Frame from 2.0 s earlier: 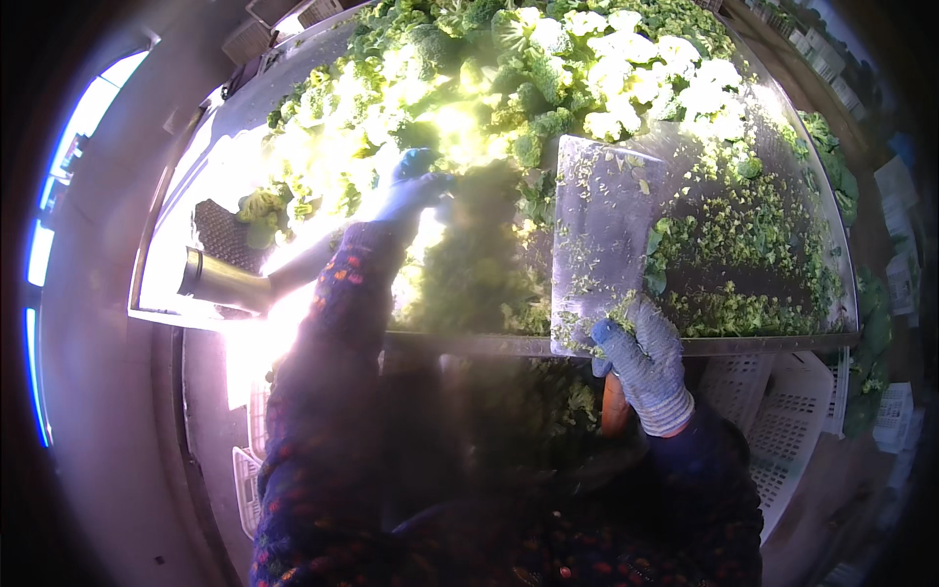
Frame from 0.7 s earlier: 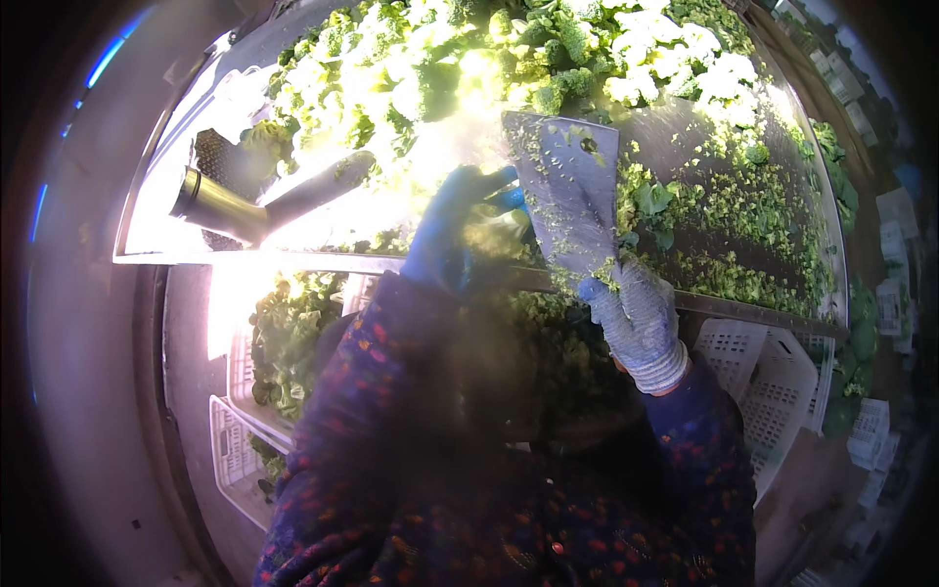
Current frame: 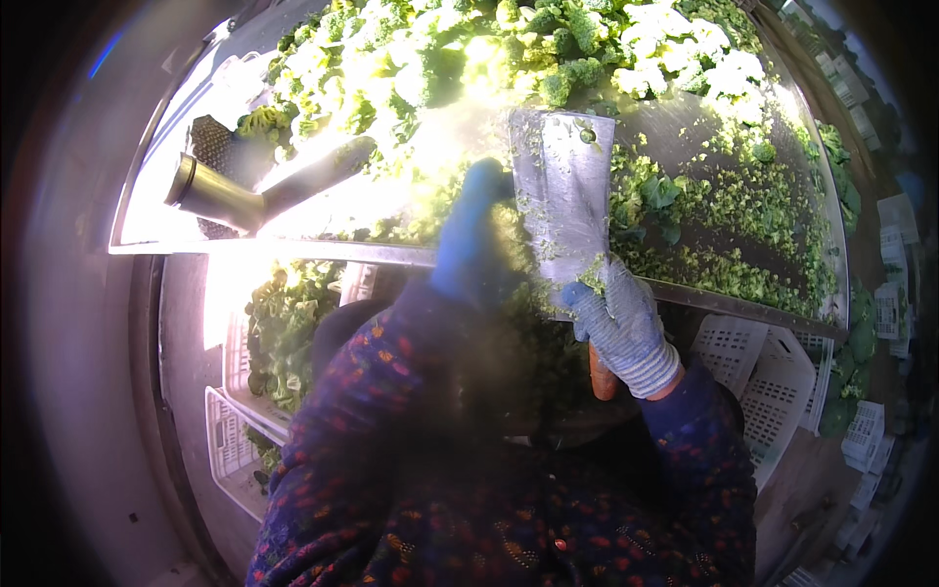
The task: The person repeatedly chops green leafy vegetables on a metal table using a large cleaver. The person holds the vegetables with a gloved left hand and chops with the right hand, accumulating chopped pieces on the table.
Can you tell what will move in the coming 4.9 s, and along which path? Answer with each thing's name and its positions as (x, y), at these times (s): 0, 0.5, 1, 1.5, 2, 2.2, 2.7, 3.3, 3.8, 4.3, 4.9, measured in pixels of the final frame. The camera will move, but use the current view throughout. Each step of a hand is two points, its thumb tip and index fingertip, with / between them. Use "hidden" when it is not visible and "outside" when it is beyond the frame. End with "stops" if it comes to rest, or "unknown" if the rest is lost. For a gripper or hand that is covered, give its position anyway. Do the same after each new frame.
steel cleaver with wooden handle: (568, 220) (551, 230) (615, 228) (597, 216) (555, 242) (550, 238) (597, 202) (569, 196) (652, 192) (629, 196) (614, 201)
small broccoli head: (508, 235) (516, 247) (480, 214) (506, 225) (507, 249) (510, 246) (533, 213) (543, 249) (459, 198) hidden hidden
left hand: (500, 179)/(526, 168) (502, 181)/(532, 175) (437, 138)/(501, 146) (507, 195)/(525, 181) (520, 221)/(525, 217) (521, 211)/(528, 217) (558, 235)/(547, 175) (570, 249)/(564, 190) (431, 175)/(468, 149) (277, 226)/(254, 192) (345, 135)/(347, 115)
right hand: (567, 287)/(568, 265) (552, 298)/(550, 264) (608, 300)/(600, 271) (600, 293)/(617, 266) (572, 304)/(587, 279) (569, 299)/(580, 273) (587, 278)/(602, 251) (576, 272)/(586, 244) (642, 245)/(641, 214) (621, 261)/(625, 223) (602, 271)/(600, 244)

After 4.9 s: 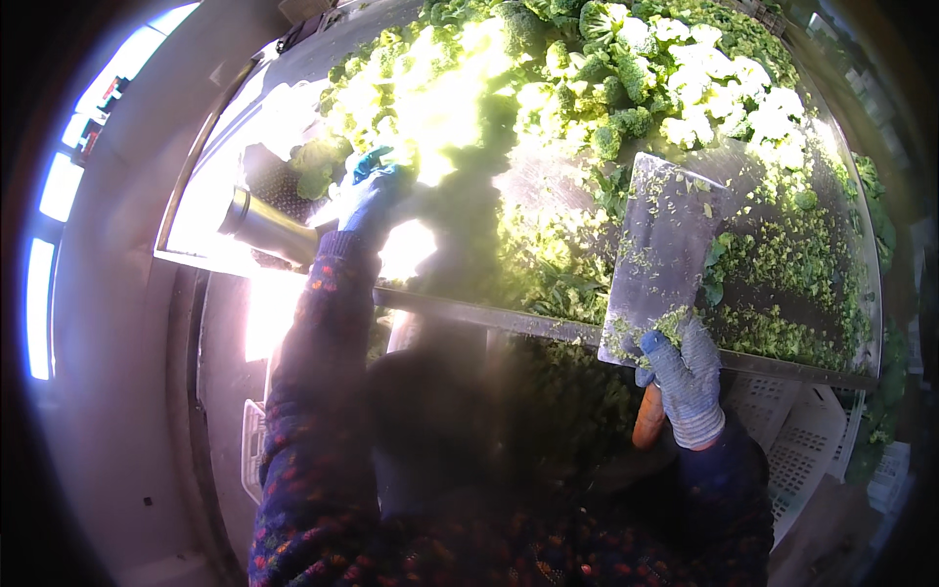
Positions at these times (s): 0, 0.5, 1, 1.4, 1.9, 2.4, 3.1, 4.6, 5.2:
steel cleaver with wooden handle: (660, 267) (680, 256) (635, 284) (613, 300) (627, 283) (614, 301) (605, 304) (600, 302) (635, 298)
small broccoli head: (390, 158) (554, 225) (559, 238) (548, 247) (554, 292) (556, 310) (573, 310) (557, 319) (565, 305)
left hand: (399, 179)/(401, 158) (538, 247)/(536, 217) (505, 196)/(560, 199) (489, 181)/(543, 175) (537, 202)/(567, 227) (557, 237)/(576, 213) (552, 218)/(590, 231) (568, 270)/(564, 224) (588, 328)/(576, 251)
right hand: (645, 338)/(645, 309) (664, 325)/(668, 299) (613, 341)/(618, 317) (610, 351)/(607, 325) (633, 350)/(636, 331) (609, 365)/(611, 332) (591, 368)/(596, 330) (617, 369)/(626, 342) (621, 372)/(632, 345)

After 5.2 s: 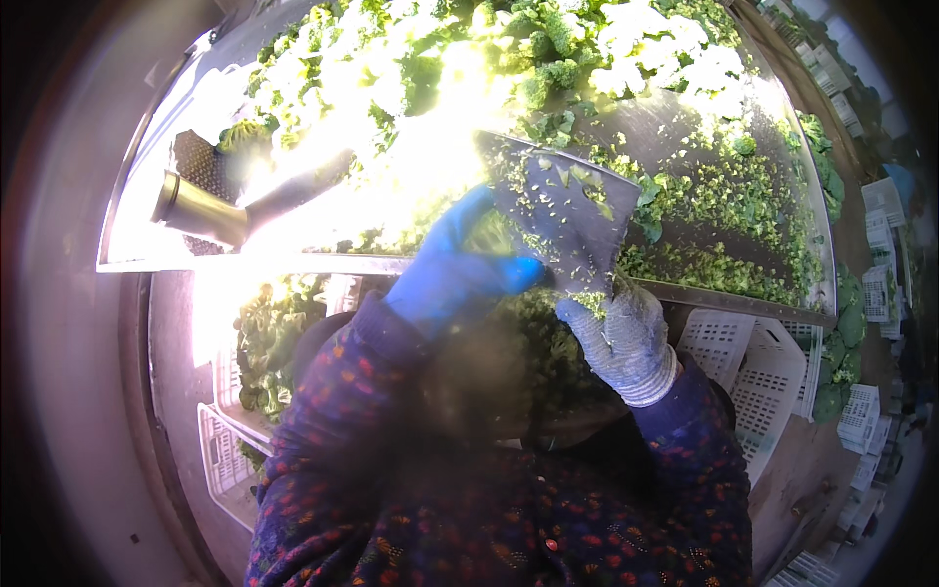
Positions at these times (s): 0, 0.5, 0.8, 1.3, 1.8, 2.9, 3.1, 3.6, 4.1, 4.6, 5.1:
steel cleaver with wooden handle: (568, 227) (542, 219) (542, 223) (529, 219) (523, 214) (607, 208) (593, 206) (583, 209) (579, 209) (567, 215) (537, 229)
small broccoli head: (496, 244) (494, 259) (491, 285) (496, 292) (514, 299) hidden hidden hidden hidden hidden hidden
small broccoli head: hidden hidden hidden hidden hidden hidden hidden (353, 115) (479, 180) (497, 230) (504, 241)
left hand: (521, 261)/(504, 191) (507, 275)/(510, 207) (503, 282)/(515, 265) (507, 286)/(519, 257) (518, 292)/(537, 263) (262, 305)/(251, 272) (282, 206)/(270, 178) (359, 129)/(359, 104) (447, 222)/(477, 145) (515, 231)/(494, 163) (496, 241)/(486, 173)
right hand: (562, 306)/(570, 275) (550, 305)/(559, 263) (554, 302)/(554, 259) (546, 300)/(559, 256) (548, 295)/(556, 254) (616, 249)/(601, 225) (606, 252)/(592, 226) (591, 265)/(583, 231) (583, 270)/(573, 242) (569, 271)/(560, 244) (531, 295)/(536, 263)

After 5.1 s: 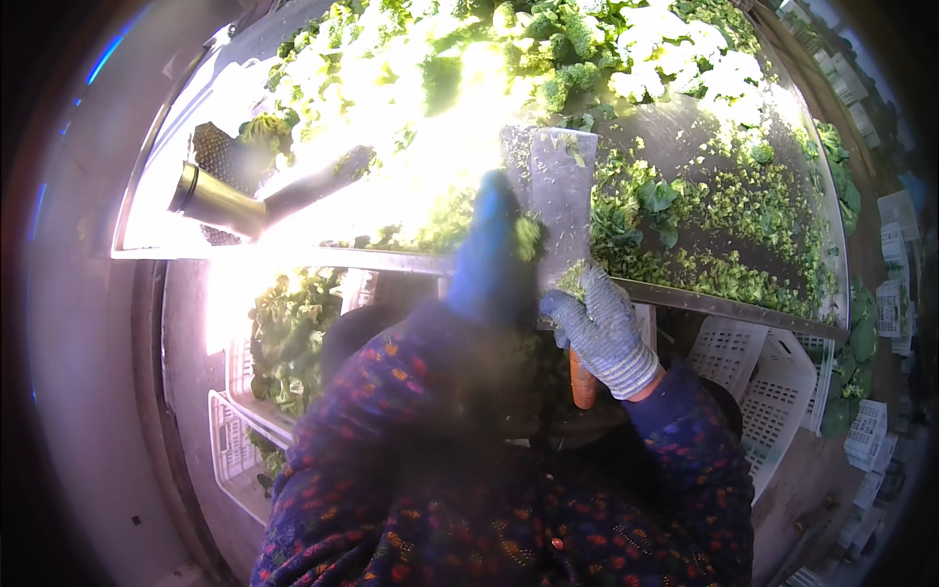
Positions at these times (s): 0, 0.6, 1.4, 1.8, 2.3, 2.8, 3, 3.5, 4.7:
steel cleaver with wooden handle: (553, 232) (589, 238) (634, 206) (613, 207) (608, 206) (637, 191) (615, 196) (580, 236) (579, 229)
small broccoli head: (521, 242) (479, 219) (297, 295) hidden hidden hidden hidden hidden hidden
broccoli head: hidden hidden hidden (432, 86) (446, 107) (529, 191) (538, 210) (545, 202) (516, 228)
left hand: (513, 242)/(504, 174) (494, 190)/(503, 168) (285, 261)/(308, 268) (417, 113)/(398, 97) (427, 135)/(432, 125) (503, 153)/(538, 163) (534, 190)/(528, 176) (526, 148)/(554, 156) (528, 198)/(524, 167)
right hand: (546, 297)/(552, 265) (593, 319)/(600, 284) (614, 274)/(616, 254) (604, 273)/(604, 260) (601, 280)/(601, 263) (627, 249)/(632, 233) (609, 250)/(614, 227) (572, 267)/(569, 254) (573, 292)/(572, 255)

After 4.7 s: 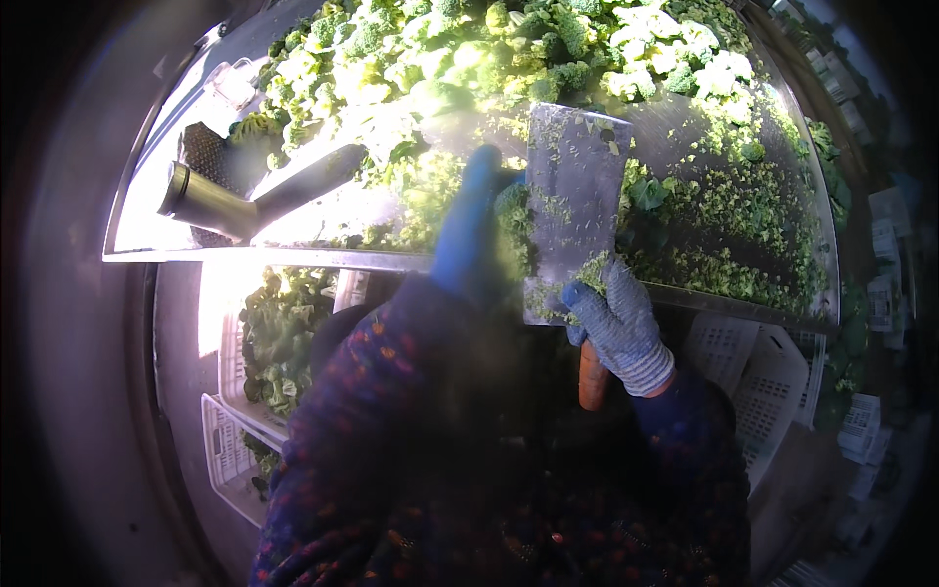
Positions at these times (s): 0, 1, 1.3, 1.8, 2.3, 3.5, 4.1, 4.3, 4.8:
steel cleaver with wooden handle: (572, 227) (573, 215) (557, 239) (552, 218) (564, 199) (638, 194) (551, 249) (542, 256) (639, 171)
broccoli head: (509, 227) (495, 229) (491, 247) (508, 249) (525, 267) (487, 227) (506, 227) (508, 229) (306, 259)
left hand: (522, 198)/(516, 166) (487, 160)/(507, 171) (496, 191)/(519, 190) (542, 260)/(513, 167) (553, 246)/(553, 195) (459, 186)/(514, 163) (511, 211)/(518, 186) (501, 213)/(524, 200) (312, 268)/(313, 244)
right hand: (566, 290)/(565, 253) (579, 295)/(593, 272) (570, 311)/(579, 281) (562, 291)/(580, 270) (567, 275)/(575, 243) (626, 259)/(623, 221) (609, 284)/(614, 266) (613, 284)/(612, 267) (648, 240)/(664, 225)

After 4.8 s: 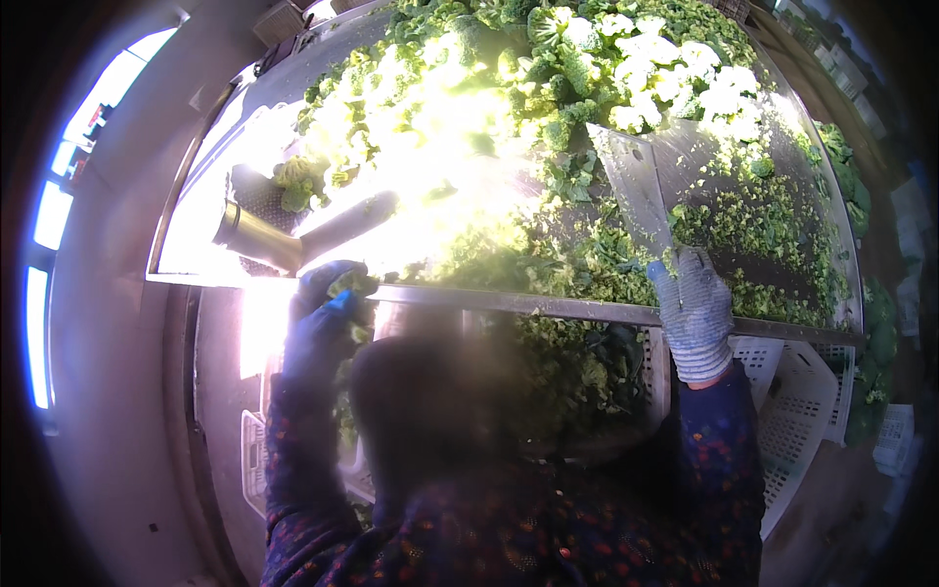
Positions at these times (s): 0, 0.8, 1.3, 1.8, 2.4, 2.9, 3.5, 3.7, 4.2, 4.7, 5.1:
steel cleaver with wooden handle: (640, 203) (654, 216) (629, 234) (581, 263) (584, 241) (567, 267) (543, 286) (591, 257) (545, 288) (606, 247) (550, 278)
broccoli head: hidden (464, 138) (479, 212) (532, 248) (519, 257) (511, 277) (518, 300) (505, 260) (501, 295) (505, 267) (515, 292)
left hand: (353, 299)/(354, 278) (461, 158)/(464, 130) (479, 214)/(497, 193) (504, 207)/(534, 195) (502, 207)/(532, 217) (509, 239)/(547, 219) (479, 213)/(515, 218) (467, 199)/(505, 203) (494, 221)/(540, 208) (472, 202)/(517, 209) (504, 232)/(534, 237)
right hand: (652, 267)/(667, 252) (649, 265)/(654, 244) (628, 288)/(623, 254) (580, 307)/(578, 286) (595, 311)/(603, 284) (578, 322)/(577, 290) (570, 339)/(567, 306) (592, 330)/(596, 306) (561, 338)/(562, 306) (597, 322)/(598, 290) (583, 332)/(587, 307)

